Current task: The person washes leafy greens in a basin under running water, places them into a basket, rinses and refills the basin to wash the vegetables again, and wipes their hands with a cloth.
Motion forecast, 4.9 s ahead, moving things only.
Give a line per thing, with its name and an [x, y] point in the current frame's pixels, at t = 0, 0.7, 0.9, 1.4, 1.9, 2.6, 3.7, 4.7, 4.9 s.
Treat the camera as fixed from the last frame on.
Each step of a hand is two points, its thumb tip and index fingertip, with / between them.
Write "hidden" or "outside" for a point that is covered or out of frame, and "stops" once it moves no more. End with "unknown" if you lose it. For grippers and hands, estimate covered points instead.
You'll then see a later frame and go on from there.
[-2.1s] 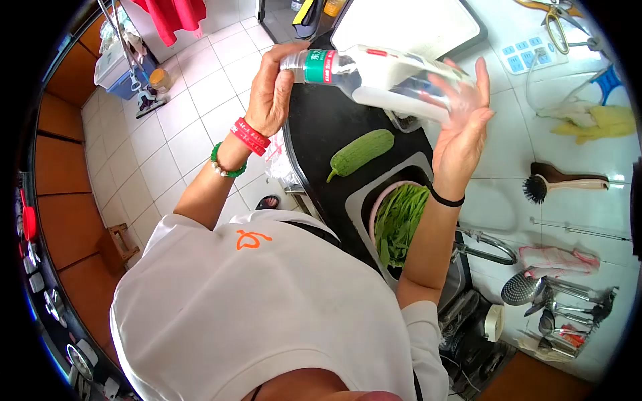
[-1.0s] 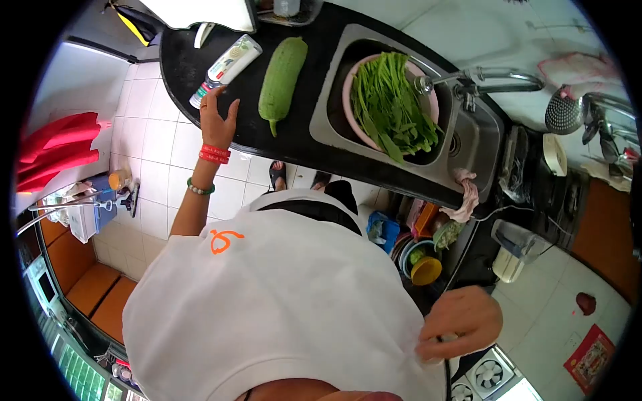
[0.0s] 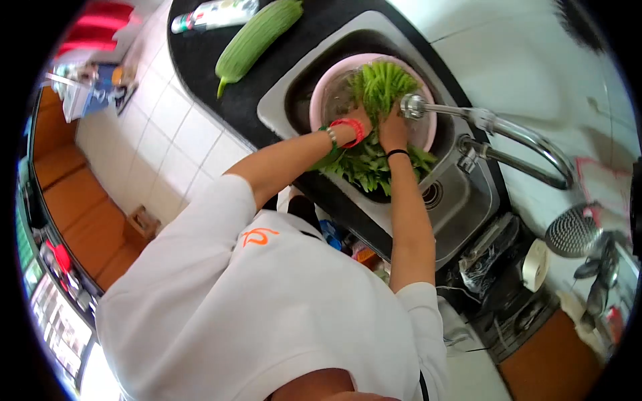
bunch of leafy greens: [378, 125] [366, 128] [364, 133] [374, 132] [373, 100] [394, 154] [452, 175] [397, 128] [383, 133]
left hand: [367, 126]/[360, 109] [333, 132]/[336, 123] [329, 98]/[331, 91] [385, 92]/[373, 102] [381, 101]/[382, 83] [400, 152]/[432, 141] [464, 144]/[482, 137] [430, 157]/[432, 147] [409, 141]/[422, 135]
right hand: [377, 120]/[389, 115] [363, 122]/[368, 100] [376, 121]/[381, 111] [368, 117]/[395, 103] [363, 89]/[376, 80] [404, 161]/[416, 150] [442, 173]/[469, 168] [392, 157]/[406, 151] [395, 159]/[411, 156]

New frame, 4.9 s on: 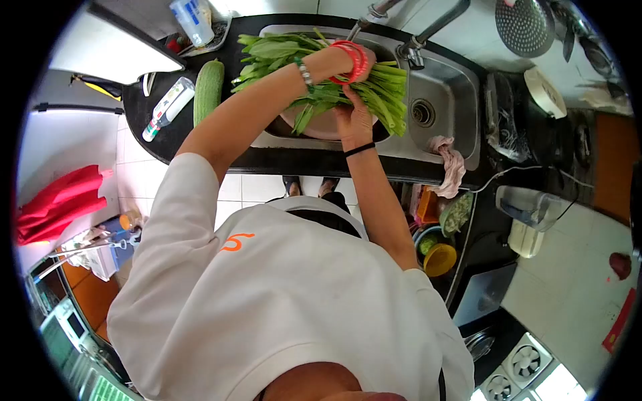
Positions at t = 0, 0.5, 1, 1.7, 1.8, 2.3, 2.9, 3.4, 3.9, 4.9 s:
bunch of leafy greens: [326, 80] [426, 71] [385, 82] [329, 97] [328, 100] [332, 92] [324, 84] [331, 88] stops
pink cloth: [448, 165] [448, 165] [448, 165] [448, 165] [448, 165] [448, 165] [448, 165] [444, 163] [423, 177] [424, 169]
left hand: [350, 74]/[357, 64] [426, 50]/[446, 30] [371, 72]/[379, 46] [309, 86]/[300, 74] [310, 90]/[300, 77] [331, 80]/[320, 56] [351, 103]/[355, 75] [358, 103]/[363, 83] [432, 169]/[440, 158] [425, 205]/[422, 199]
right hand: [347, 87]/[357, 78] [457, 73]/[450, 51] [381, 87]/[388, 71] [343, 91]/[356, 89] [341, 94]/[349, 94] [344, 78]/[349, 76] [370, 110]/[373, 95] [442, 161]/[443, 160] [425, 209]/[430, 205] [444, 219]/[442, 212]

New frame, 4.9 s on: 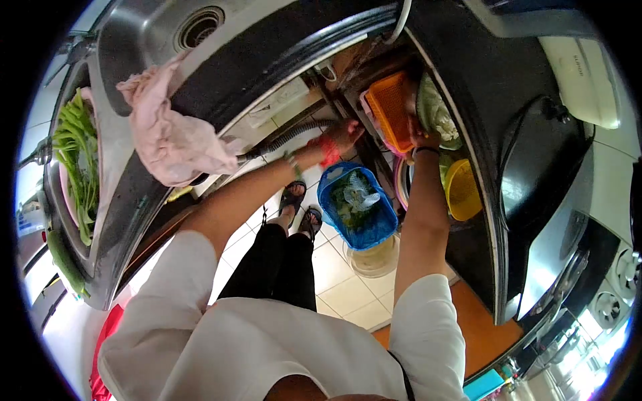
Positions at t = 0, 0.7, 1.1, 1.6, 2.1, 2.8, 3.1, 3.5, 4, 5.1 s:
bunch of leafy greens: [78, 160] [78, 160] [78, 160] [78, 160] [78, 160] [78, 160] [78, 160] [78, 160] [93, 166] [98, 167]
pink cloth: [171, 130] [171, 130] [171, 130] [171, 130] [203, 67] outside outside outside outside outside
orange plastic basket: [393, 108] [381, 131] [296, 193] [301, 253] [79, 199] [128, 8] [150, 12] stops
green bowl of chopped vegetables: [437, 112] [445, 121] [425, 99] [416, 108] stops
left hand: [365, 133]/[357, 127] [349, 134]/[346, 131] [247, 214]/[247, 211] [223, 295]/[226, 282] [96, 336]/[97, 318] [96, 104]/[110, 96] [112, 91]/[142, 95] [63, 212]/[70, 204] [80, 151]/[64, 161] unknown
right hand: [433, 126]/[423, 117] [448, 134]/[443, 122] [426, 125]/[417, 120] [414, 226]/[401, 213] [130, 117]/[121, 125] unknown

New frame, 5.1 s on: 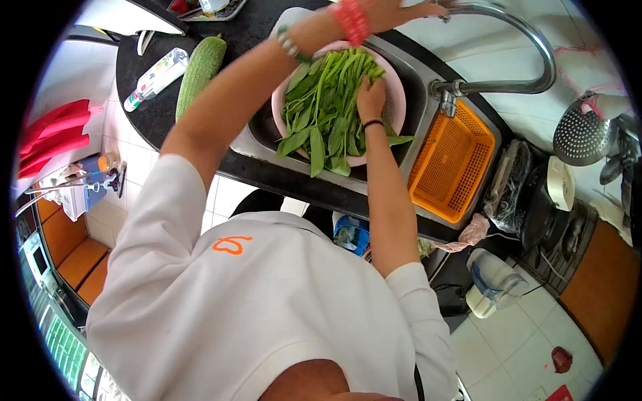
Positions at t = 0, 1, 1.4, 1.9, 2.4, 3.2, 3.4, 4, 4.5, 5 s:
bunch of leafy greens: [329, 105] [335, 111] [336, 108] [342, 108] [336, 103] [336, 100] [334, 97] [347, 118] [358, 111] [338, 99]
left hand: [443, 11]/outside [360, 78]/[356, 75] [369, 98]/[369, 89] [384, 107]/[379, 73] [342, 129]/[349, 94] [350, 150]/[341, 106] [332, 134]/[340, 104] [326, 136]/[321, 94] [331, 131]/[339, 108] [355, 100]/[350, 95]
right hand: [367, 79]/[378, 82] [397, 78]/[382, 90] [390, 75]/[383, 80] [413, 73]/[402, 77] [368, 82]/[377, 78] [370, 86]/[379, 81] [364, 91]/[379, 85] [447, 89]/[457, 91] [461, 100]/[468, 105] [501, 148]/[509, 150]

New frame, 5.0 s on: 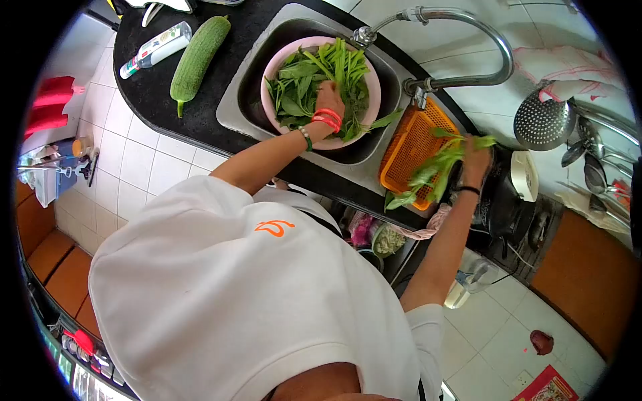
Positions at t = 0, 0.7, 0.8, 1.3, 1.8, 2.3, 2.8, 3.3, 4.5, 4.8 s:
left hand: [337, 89]/[333, 85] [326, 55]/[317, 55] [323, 56]/[313, 59] [330, 56]/[325, 59] [345, 71]/[347, 67] [351, 86]/[352, 87] [347, 113]/[342, 80] [316, 120]/[324, 96] [323, 108]/[322, 78] [341, 71]/[327, 47]
right hand: [466, 136]/[474, 139] [350, 74]/[356, 73] [344, 76]/[347, 78] [337, 64]/[341, 67] [351, 70]/[359, 64] [362, 76]/[366, 72] [359, 80]/[362, 73] [346, 89]/[351, 90] [509, 153]/[509, 152] [430, 121]/[440, 115]

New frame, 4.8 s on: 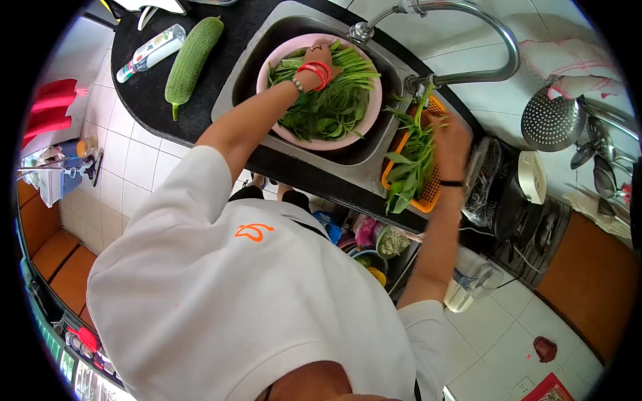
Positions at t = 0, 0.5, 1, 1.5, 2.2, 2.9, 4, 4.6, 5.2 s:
bunch of leafy greens: [326, 92] [322, 98] [322, 95] [316, 98] [318, 96] [318, 99] [320, 99] [322, 88] [342, 90]
left hand: [340, 69]/[324, 44] [315, 73]/[308, 61] [325, 61]/[318, 60] [317, 70]/[307, 58] [325, 74]/[324, 71] [330, 90]/[334, 79] [317, 120]/[311, 81] [296, 120]/[296, 75] [290, 107]/[296, 86]
right hand: [432, 119]/[443, 113] [387, 86]/[400, 85] [438, 145]/[449, 146] [331, 65]/[339, 65] [340, 64]/[342, 74] [351, 68]/[351, 74] [342, 78]/[349, 79] [366, 59]/[372, 58] [426, 53]/[434, 50]

